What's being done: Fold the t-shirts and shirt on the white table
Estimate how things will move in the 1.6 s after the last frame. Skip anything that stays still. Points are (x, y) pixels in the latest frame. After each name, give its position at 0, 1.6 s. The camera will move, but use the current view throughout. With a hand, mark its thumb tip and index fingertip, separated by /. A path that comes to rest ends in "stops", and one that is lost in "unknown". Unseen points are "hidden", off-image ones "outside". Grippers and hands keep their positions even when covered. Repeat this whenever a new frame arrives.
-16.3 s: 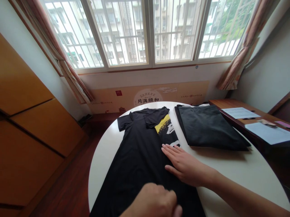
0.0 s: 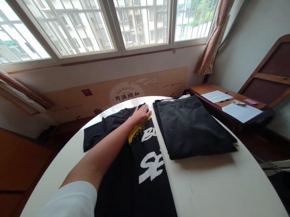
black t-shirt with yellow and white print: (134, 162) (125, 165)
left hand: (152, 112)/(149, 106) (89, 110)/(90, 115)

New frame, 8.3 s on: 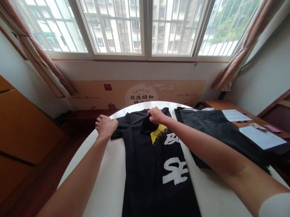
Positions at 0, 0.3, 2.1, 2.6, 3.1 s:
left hand: (115, 121)/(106, 117) (149, 124)/(146, 128) unknown
right hand: (151, 118)/(148, 117) (165, 105)/(163, 105) (158, 109)/(156, 108) (172, 112)/(169, 111) (169, 109)/(171, 109)

